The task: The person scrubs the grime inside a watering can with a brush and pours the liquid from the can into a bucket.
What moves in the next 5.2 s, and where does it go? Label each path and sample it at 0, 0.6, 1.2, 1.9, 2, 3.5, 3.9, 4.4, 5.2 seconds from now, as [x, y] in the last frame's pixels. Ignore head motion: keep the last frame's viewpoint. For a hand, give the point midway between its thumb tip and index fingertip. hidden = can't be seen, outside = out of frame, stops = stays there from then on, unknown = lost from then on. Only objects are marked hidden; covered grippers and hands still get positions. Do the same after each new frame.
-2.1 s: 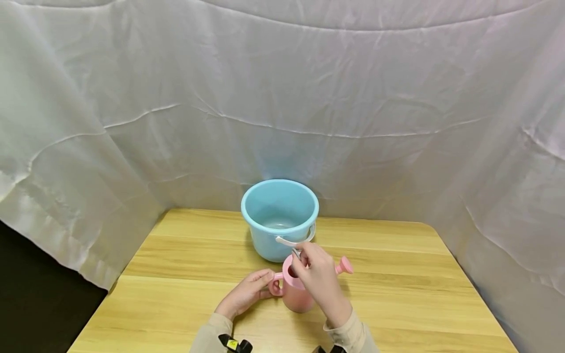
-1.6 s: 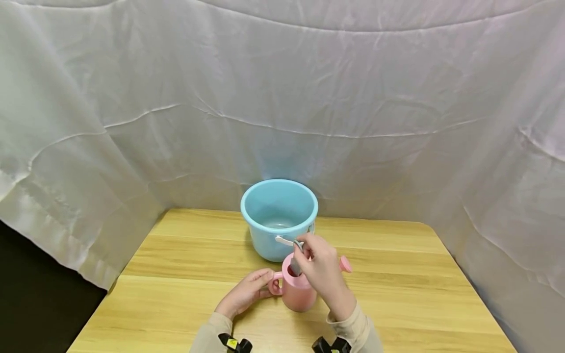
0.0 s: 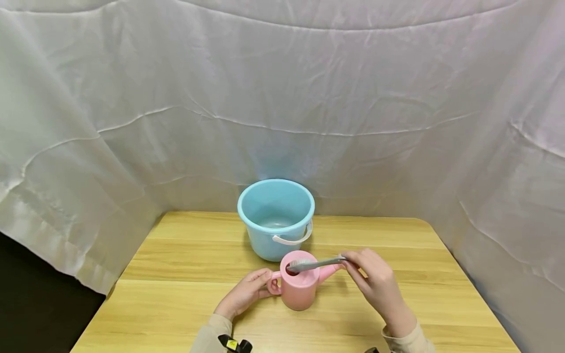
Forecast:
gray-blue scrub brush: [316, 264] [331, 256] [352, 241] [358, 247] [359, 248] [357, 263] stops
right hand: [344, 260] [363, 254] [379, 245] [379, 252] [379, 253] [383, 277] [383, 274] [381, 266] [366, 261]

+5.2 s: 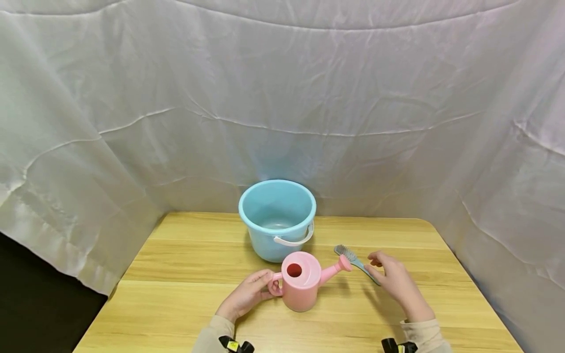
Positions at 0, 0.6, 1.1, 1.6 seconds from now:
pink watering can: [301, 283] [299, 283] [290, 283] [268, 288]
left hand: [275, 280] [272, 280] [262, 283] [240, 290]
right hand: [368, 262] [365, 259] [353, 229] [323, 209]

